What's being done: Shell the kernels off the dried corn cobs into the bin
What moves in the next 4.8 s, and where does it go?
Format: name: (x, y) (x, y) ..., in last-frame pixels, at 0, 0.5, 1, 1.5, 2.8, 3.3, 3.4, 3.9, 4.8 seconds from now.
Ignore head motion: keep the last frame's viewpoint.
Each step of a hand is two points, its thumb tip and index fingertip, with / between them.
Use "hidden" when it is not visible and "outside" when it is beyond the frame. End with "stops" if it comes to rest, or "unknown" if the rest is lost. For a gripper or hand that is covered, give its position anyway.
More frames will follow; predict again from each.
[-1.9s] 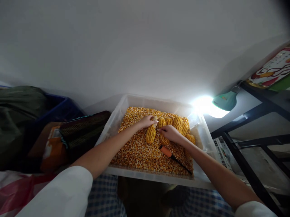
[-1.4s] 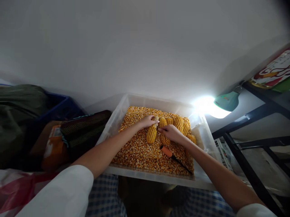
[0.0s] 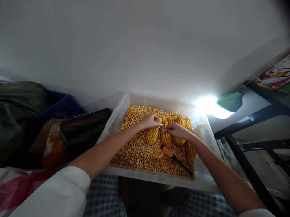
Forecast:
left hand: (162, 125)/(158, 121) (160, 122)/(156, 121) (160, 122)/(155, 122) (160, 122)/(154, 122) (165, 124)/(159, 124) (165, 127)/(163, 127) (163, 125)/(161, 124) (156, 132)/(158, 120) (159, 123)/(158, 120)

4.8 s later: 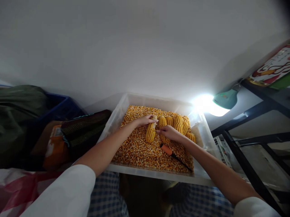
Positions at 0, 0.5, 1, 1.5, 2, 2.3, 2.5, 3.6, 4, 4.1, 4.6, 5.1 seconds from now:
partly shelled corn cob: (151, 130) (150, 129) (152, 132) (152, 132) (153, 131) (155, 121) (154, 120) (153, 125) (154, 127) (153, 124) (154, 122) (155, 120)
thin metal pick: (157, 129) (155, 130) (158, 132) (160, 132) (161, 133) (161, 127) (161, 123) (157, 126) (159, 126) (160, 125) stops
left hand: (158, 122)/(157, 120) (157, 122)/(154, 120) (162, 128)/(158, 125) (157, 131)/(158, 119) (157, 133)/(158, 119) (159, 118)/(159, 113) (157, 110)/(161, 114) (159, 115)/(158, 120) (162, 116)/(162, 121) (158, 113)/(160, 120) (159, 118)/(159, 119) (160, 115)/(158, 116)
right hand: (158, 132)/(161, 136) (156, 132)/(157, 138) (158, 135)/(159, 139) (160, 134)/(162, 139) (163, 135)/(165, 139) (163, 128)/(164, 133) (163, 124)/(163, 129) (159, 130)/(161, 135) (162, 129)/(163, 133) (162, 127)/(164, 132) stops

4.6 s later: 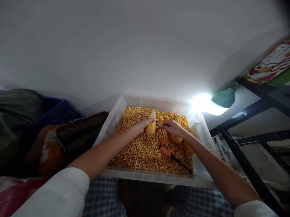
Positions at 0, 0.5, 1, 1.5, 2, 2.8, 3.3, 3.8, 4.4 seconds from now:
thin metal pick: (159, 125) (158, 125) (157, 126) (156, 127) (157, 128) (158, 125) (156, 126) (158, 131) (161, 124)
left hand: (157, 119)/(157, 120) (157, 116)/(156, 117) (156, 116)/(154, 115) (155, 117)/(152, 115) (157, 118)/(154, 115) (156, 115)/(156, 115) (156, 115)/(153, 115) (161, 121)/(160, 117) (157, 118)/(154, 113)
right hand: (161, 126)/(163, 131) (160, 126)/(162, 131) (159, 127)/(163, 133) (157, 128)/(162, 134) (159, 130)/(160, 135) (160, 127)/(161, 131) (157, 128)/(159, 133) (160, 133)/(161, 136) (162, 125)/(163, 130)

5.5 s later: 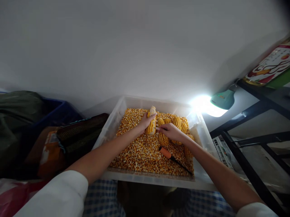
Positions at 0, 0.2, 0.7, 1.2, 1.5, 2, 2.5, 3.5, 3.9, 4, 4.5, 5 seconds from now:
partly shelled corn cob: (151, 121) (151, 121) (151, 121) (151, 121) (152, 122) (151, 121) (151, 121) (153, 122) (155, 126) (153, 124) (151, 122) (151, 122)
thin metal pick: (157, 127) (157, 127) (158, 126) (157, 127) (157, 128) (157, 127) (158, 127) (157, 128) (156, 133) (156, 132) (156, 127) (156, 129)
left hand: (156, 115)/(153, 114) (156, 114)/(153, 114) (156, 114)/(153, 114) (155, 114)/(153, 114) (157, 115)/(154, 115) (156, 115)/(153, 115) (156, 114)/(153, 114) (156, 115)/(156, 116) (160, 120)/(158, 119) (158, 117)/(158, 119) (153, 111)/(156, 116) (153, 112)/(155, 116)

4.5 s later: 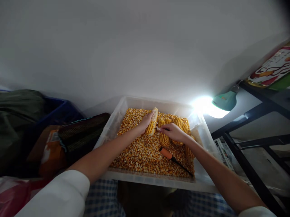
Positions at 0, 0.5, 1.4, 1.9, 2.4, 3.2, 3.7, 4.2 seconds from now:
thin metal pick: (158, 128) (157, 129) (157, 133) (157, 133) (158, 132) (156, 130) (156, 133) (158, 134)
left hand: (154, 112)/(157, 116) (154, 112)/(156, 117) (157, 116)/(156, 120) (157, 117)/(158, 121) (155, 115)/(159, 121) (152, 113)/(156, 118) (156, 116)/(158, 119) (156, 114)/(159, 119)
right hand: (160, 130)/(162, 135) (159, 131)/(160, 135) (158, 134)/(163, 139) (159, 135)/(164, 139) (159, 134)/(164, 138) (157, 132)/(161, 137) (157, 135)/(159, 139) (159, 136)/(161, 141)

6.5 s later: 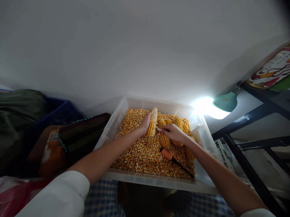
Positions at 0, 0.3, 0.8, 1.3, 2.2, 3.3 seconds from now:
thin metal pick: (158, 128) (158, 128) (157, 134) (158, 130) (165, 123) (165, 123)
left hand: (153, 112)/(156, 117) (153, 112)/(157, 117) (158, 117)/(157, 121) unknown
right hand: (160, 130)/(163, 136) (160, 131)/(162, 136) (160, 134)/(162, 139) (161, 132)/(166, 137) (159, 127)/(163, 128) (160, 126)/(163, 128)

